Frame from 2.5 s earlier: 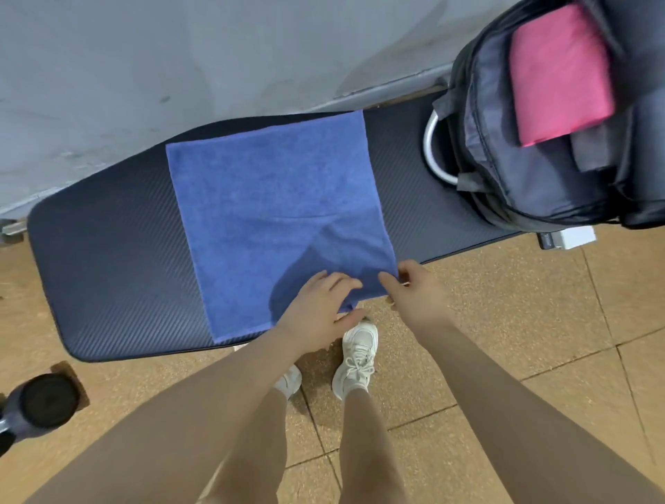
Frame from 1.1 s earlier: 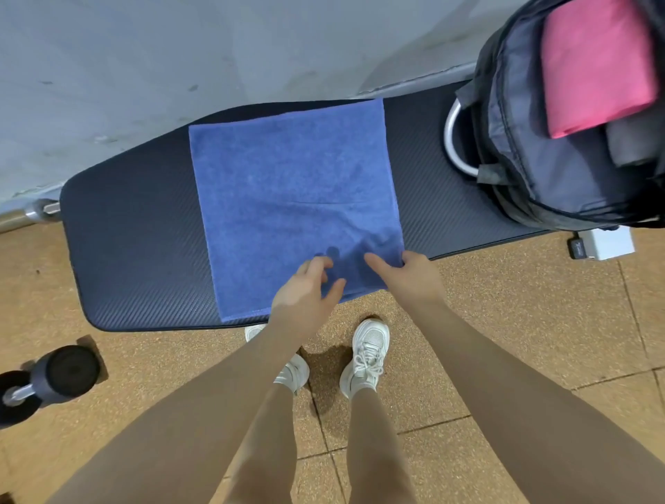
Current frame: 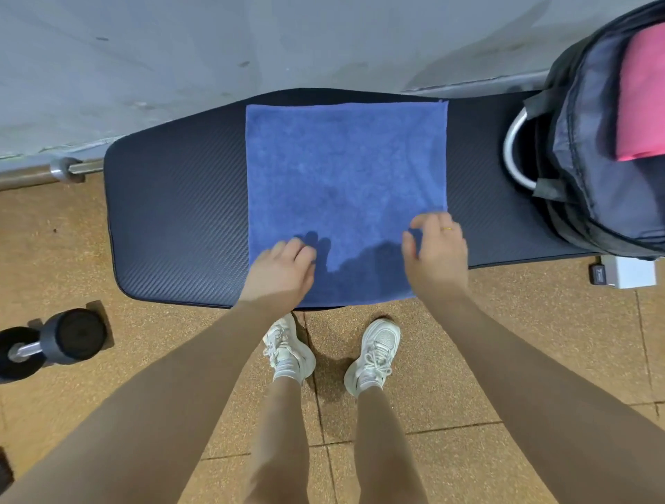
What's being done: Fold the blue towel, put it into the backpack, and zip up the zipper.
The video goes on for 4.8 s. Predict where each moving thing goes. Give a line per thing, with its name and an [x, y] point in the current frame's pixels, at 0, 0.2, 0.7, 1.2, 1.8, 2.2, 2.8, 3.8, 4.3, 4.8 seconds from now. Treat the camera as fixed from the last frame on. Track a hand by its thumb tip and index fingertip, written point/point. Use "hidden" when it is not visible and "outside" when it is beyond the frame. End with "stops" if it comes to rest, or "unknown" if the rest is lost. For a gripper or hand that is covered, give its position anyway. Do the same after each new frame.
blue towel: [347, 203] [345, 203] [341, 204] [342, 203] [346, 202] [335, 163] [338, 157] stops
left hand: [308, 266]/[302, 264] [328, 215]/[326, 178] [321, 229]/[303, 173] [261, 277]/[238, 280] [235, 251]/[228, 267] [232, 174]/[234, 153] [241, 104]/[230, 128] [326, 196]/[300, 119] [380, 165]/[367, 116] [372, 172]/[364, 132]
right hand: [409, 232]/[414, 226] [329, 212]/[336, 173] [421, 202]/[438, 170] [428, 268]/[437, 278] [465, 250]/[484, 242] [436, 153]/[435, 161] [431, 108]/[431, 128] [409, 152]/[435, 115] [419, 165]/[422, 169] [397, 142]/[406, 107]

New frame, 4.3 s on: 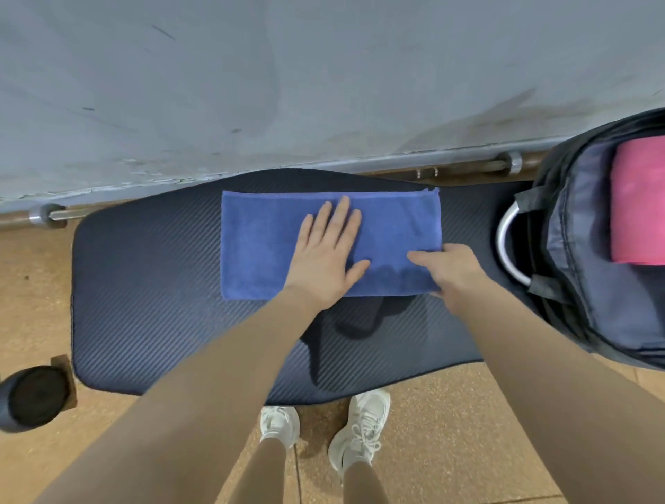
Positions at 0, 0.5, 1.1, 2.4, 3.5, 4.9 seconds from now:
blue towel: [331, 245] [327, 248] [318, 249] [308, 285] [306, 296] [664, 408]
left hand: [367, 255]/[355, 204] [359, 263]/[352, 220] [268, 253]/[244, 251] [328, 297]/[314, 253] [289, 296]/[302, 261] [642, 367]/outside
right hand: [408, 254]/[411, 255] [385, 241]/[394, 203] [330, 253]/[343, 217] [306, 282]/[321, 227] [331, 344]/[317, 299] outside

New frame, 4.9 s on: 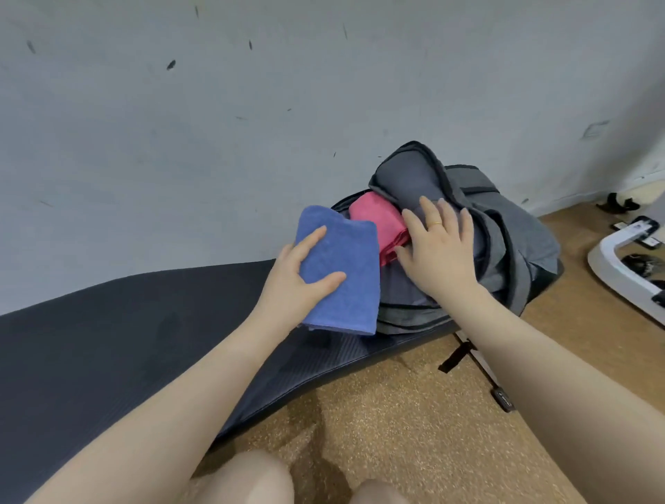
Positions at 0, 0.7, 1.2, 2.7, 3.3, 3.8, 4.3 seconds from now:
blue towel: [340, 270] [393, 233] [420, 241] [403, 256] hidden hidden hidden
gray backpack: [447, 247] [417, 240] [434, 241] [428, 239] [422, 248] [420, 243] [416, 243]
left hand: [342, 268]/[328, 220] [396, 266]/[403, 218] [437, 255]/[431, 233] [405, 195]/[429, 174] [389, 300]/[401, 265] [403, 334]/[401, 302] [399, 332]/[408, 303]
right hand: [400, 248]/[411, 212] [453, 213]/[453, 182] [468, 209]/[465, 183] [413, 240]/[412, 208] [470, 277]/[468, 284] [479, 312]/[479, 315] [437, 335]/[445, 323]

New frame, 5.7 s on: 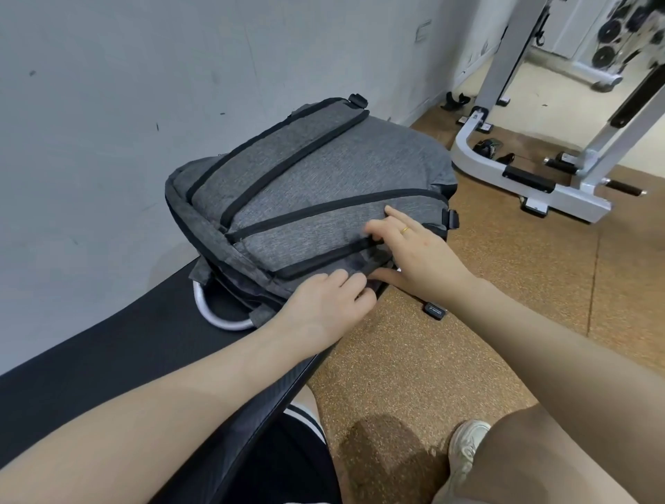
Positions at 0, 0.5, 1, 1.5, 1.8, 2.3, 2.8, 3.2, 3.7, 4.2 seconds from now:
gray backpack: [312, 208] [312, 209] [316, 216] [302, 215] [301, 214] [301, 216] [306, 218] [314, 213] [312, 214] [282, 203]
left hand: [352, 303]/[356, 292] [345, 285]/[346, 285] [266, 313]/[269, 314] [234, 300]/[242, 299] [163, 242]/[171, 246] [152, 210]/[153, 213] [172, 199]/[177, 219] [192, 222]/[180, 232] [195, 169]/[187, 178] [205, 183]/[208, 152]
right hand: [369, 268]/[364, 230] [358, 273]/[363, 263] [367, 267]/[375, 260] [285, 302]/[293, 281] [286, 301]/[294, 291] [187, 188]/[182, 177] [167, 207]/[172, 208] [198, 163]/[204, 164] [210, 154]/[214, 152] [247, 183]/[240, 164]

